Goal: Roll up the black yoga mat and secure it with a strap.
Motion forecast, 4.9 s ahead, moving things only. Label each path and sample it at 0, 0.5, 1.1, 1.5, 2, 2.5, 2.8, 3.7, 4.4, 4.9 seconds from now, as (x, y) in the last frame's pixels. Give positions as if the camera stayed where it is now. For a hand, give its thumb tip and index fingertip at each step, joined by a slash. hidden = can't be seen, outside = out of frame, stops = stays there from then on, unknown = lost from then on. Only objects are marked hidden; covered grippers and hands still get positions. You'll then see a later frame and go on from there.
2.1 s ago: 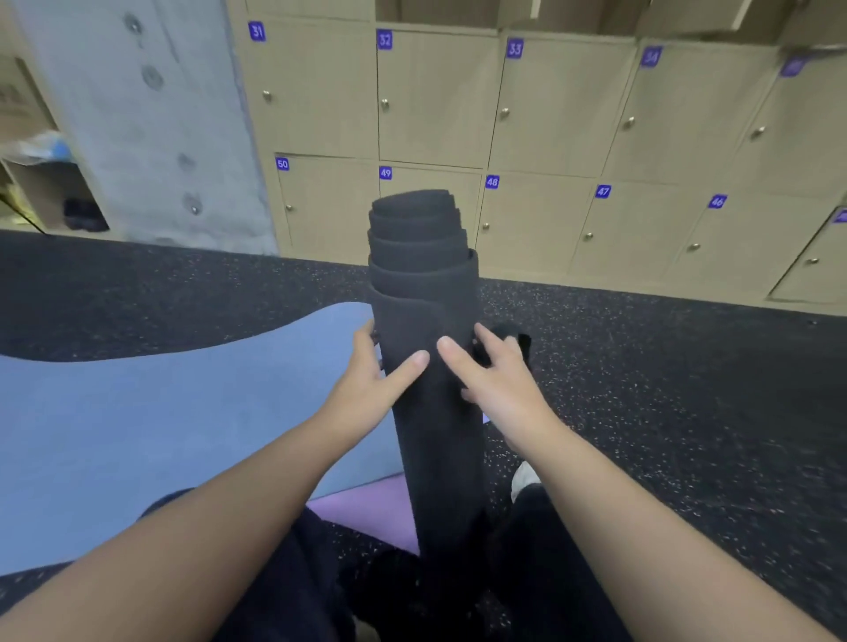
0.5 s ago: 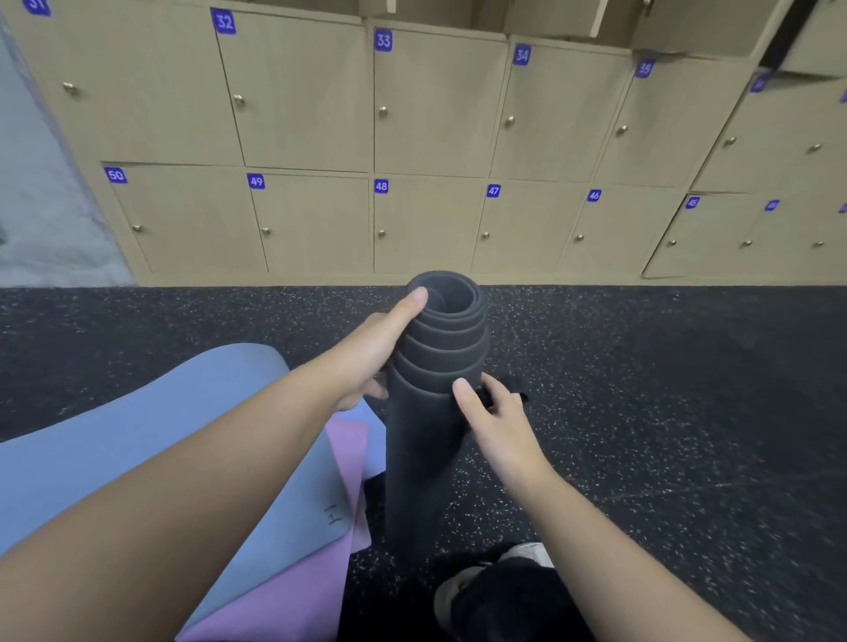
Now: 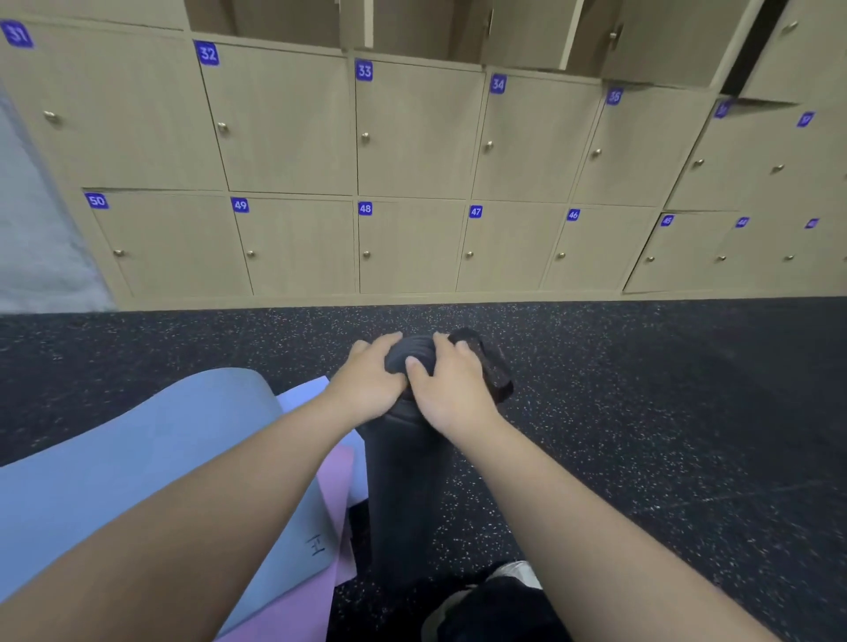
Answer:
black yoga mat: (409, 457) (410, 443) (407, 498) (396, 512) (396, 540) (395, 546) (400, 548) (425, 534) (384, 547) (387, 567)
black strap: (491, 369) (487, 370) (487, 392) (523, 399) (432, 492) (413, 467) (419, 466) (470, 417) (445, 439) (442, 445)
left hand: (404, 370)/(399, 327) (400, 362)/(410, 320) (404, 421)/(410, 358) (371, 418)/(400, 392) (399, 421)/(413, 435) (422, 487)/(420, 423) (395, 463)/(427, 416) (409, 395)/(443, 383) (428, 421)/(434, 432) (406, 467)/(426, 435)
right hand: (410, 355)/(438, 327) (423, 364)/(429, 322) (437, 425)/(431, 361) (500, 431)/(451, 360) (411, 519)/(402, 417) (411, 490)/(404, 403) (397, 471)/(403, 399) (432, 566)/(435, 494) (377, 571)/(376, 504) (445, 477)/(431, 461)

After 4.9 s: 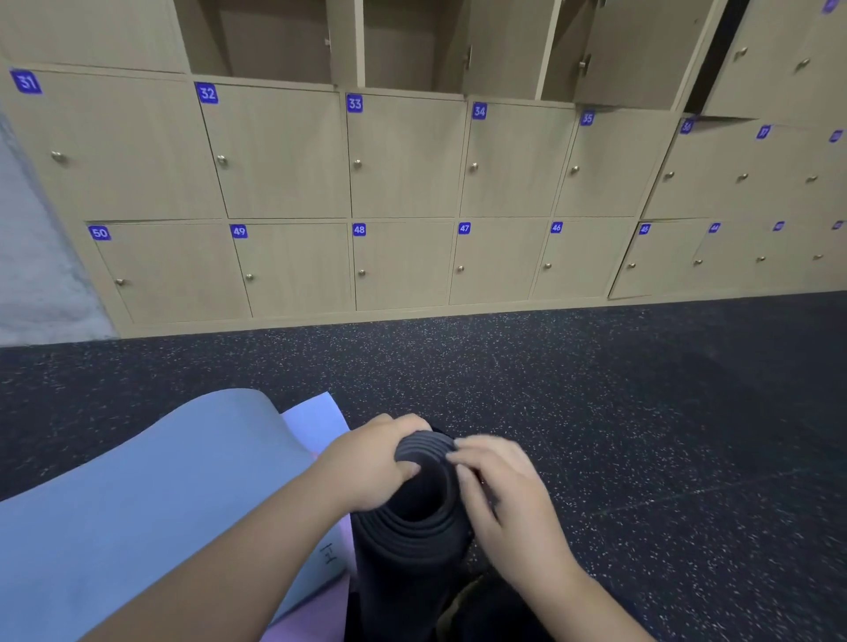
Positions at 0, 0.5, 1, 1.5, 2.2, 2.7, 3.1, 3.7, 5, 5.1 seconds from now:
black yoga mat: (408, 549) (412, 552) (412, 554) (411, 539) (396, 536) (396, 536) (389, 537) (429, 543) stops
black strap: (450, 439) (448, 436) (467, 439) (482, 508) (455, 508) (390, 534) (344, 475) (415, 485) (409, 488) (427, 532)
left hand: (419, 462)/(435, 433) (420, 456)/(435, 431) (414, 463)/(431, 439) (415, 443)/(426, 423) (398, 436)/(405, 416) (401, 445)/(413, 430) (357, 426)/(384, 435) (426, 455)/(416, 479) (419, 432)/(421, 442) (442, 432)/(442, 417)
right hand: (456, 463)/(442, 452) (442, 435)/(447, 451) (478, 431)/(483, 432) (481, 511)/(492, 512) (436, 531)/(446, 493) (385, 493)/(399, 484) (399, 466)/(436, 485) (441, 505)/(488, 510) (466, 445)/(462, 471) (458, 443)/(446, 463)

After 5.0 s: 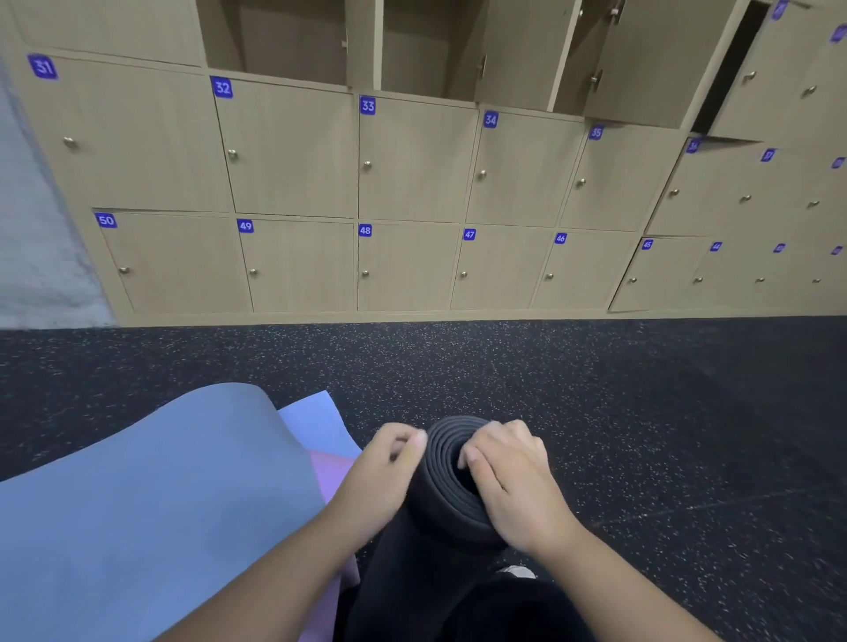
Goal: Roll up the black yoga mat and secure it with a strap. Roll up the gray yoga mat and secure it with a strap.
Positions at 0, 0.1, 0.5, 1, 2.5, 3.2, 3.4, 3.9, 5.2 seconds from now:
black yoga mat: (430, 536) (426, 543) (396, 545) (381, 537) (388, 534) (422, 450) (425, 427) (416, 446) (405, 437)
black strap: (413, 487) (430, 532) (442, 497) (429, 483) (432, 521) stops
left hand: (424, 433)/(426, 443) (448, 434)/(447, 419) (428, 494)/(431, 468) (391, 455)/(399, 476) (388, 460)/(391, 477) (418, 456)/(403, 400) (411, 448)/(399, 405) (397, 529)/(419, 474) (315, 592)/(334, 539)
right hand: (472, 447)/(466, 474) (464, 445)/(451, 465) (454, 467)/(457, 465) (437, 477)/(435, 480) (452, 478)/(453, 508) (445, 462)/(451, 425) (454, 485)/(460, 426) (433, 523)/(429, 472) (440, 544)/(422, 506)

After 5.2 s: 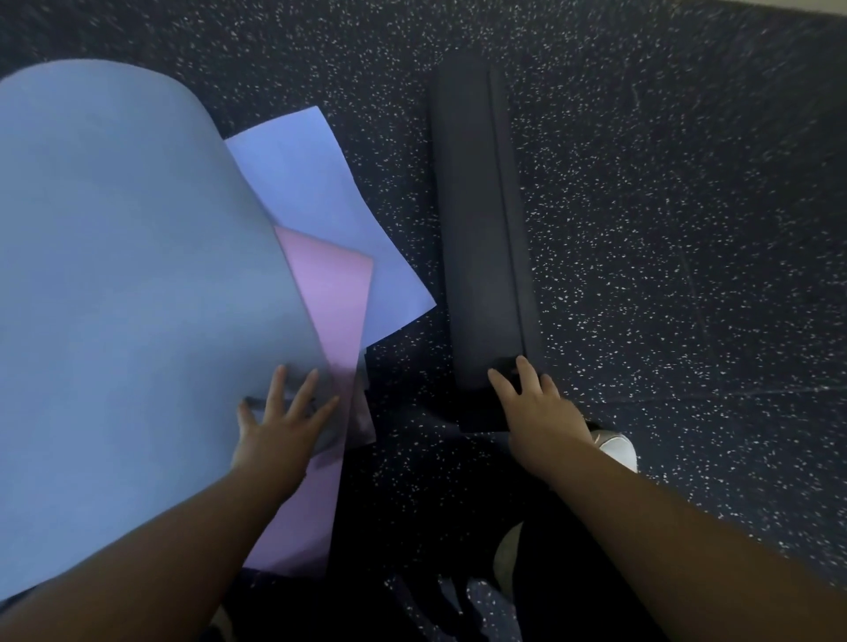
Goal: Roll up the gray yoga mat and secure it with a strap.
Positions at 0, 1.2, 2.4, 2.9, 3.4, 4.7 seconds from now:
black yoga mat: (484, 238) (472, 495) stops
blue-gray yoga mat: (139, 304) outside hidden hidden hidden hidden
right hand: (515, 428)/(492, 360) outside unknown

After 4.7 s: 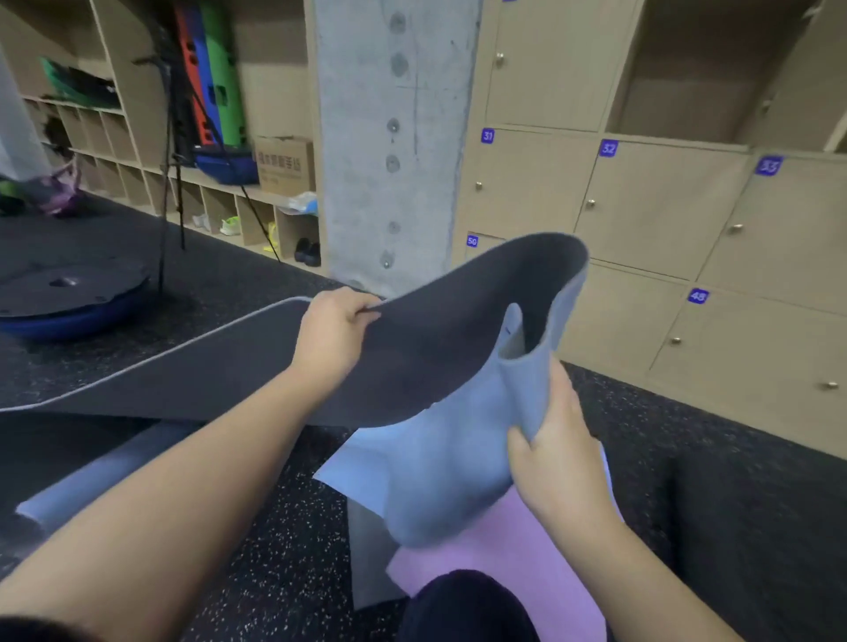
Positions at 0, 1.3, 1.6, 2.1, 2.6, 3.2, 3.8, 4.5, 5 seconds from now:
blue-gray yoga mat: (384, 371) (474, 467) (415, 468) (403, 468) (418, 452) (423, 350) (536, 412) (568, 480) (556, 495)
left hand: (371, 309)/(378, 315) (457, 416)/(460, 380) (287, 450)/(287, 420) (218, 524)/(222, 490) (185, 561)/(193, 499) (317, 261)/(348, 206) (553, 361)/(558, 320) (555, 529)/(548, 481) (536, 560)/(532, 530)
right hand: (520, 427)/(535, 348) (516, 452)/(556, 437) (497, 436)/(528, 430) (488, 426)/(509, 417) (521, 417)/(535, 405) (536, 414)/(560, 434) (610, 527)/(618, 532) (597, 544)/(622, 515) (603, 563)/(619, 558)

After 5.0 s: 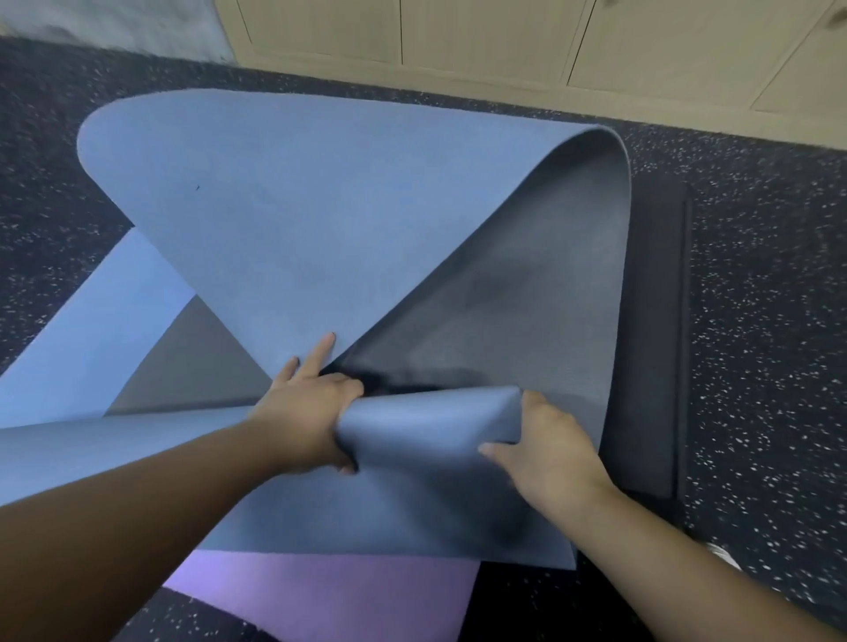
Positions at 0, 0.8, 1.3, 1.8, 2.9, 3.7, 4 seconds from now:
blue-gray yoga mat: (390, 331) (397, 307) (391, 328) (387, 339) (388, 345) (366, 206) (352, 259)
left hand: (360, 464)/(359, 403) (386, 431)/(384, 354) (376, 475)/(370, 365) (368, 529)/(405, 405) (373, 538)/(410, 418) (337, 383)/(410, 324) (403, 399)/(437, 331)
right hand: (482, 437)/(513, 416) (478, 394)/(555, 310) (438, 434)/(461, 378) (559, 409)/(540, 379) (576, 405)/(572, 377) (547, 245)/(576, 189) (452, 405)/(461, 335)

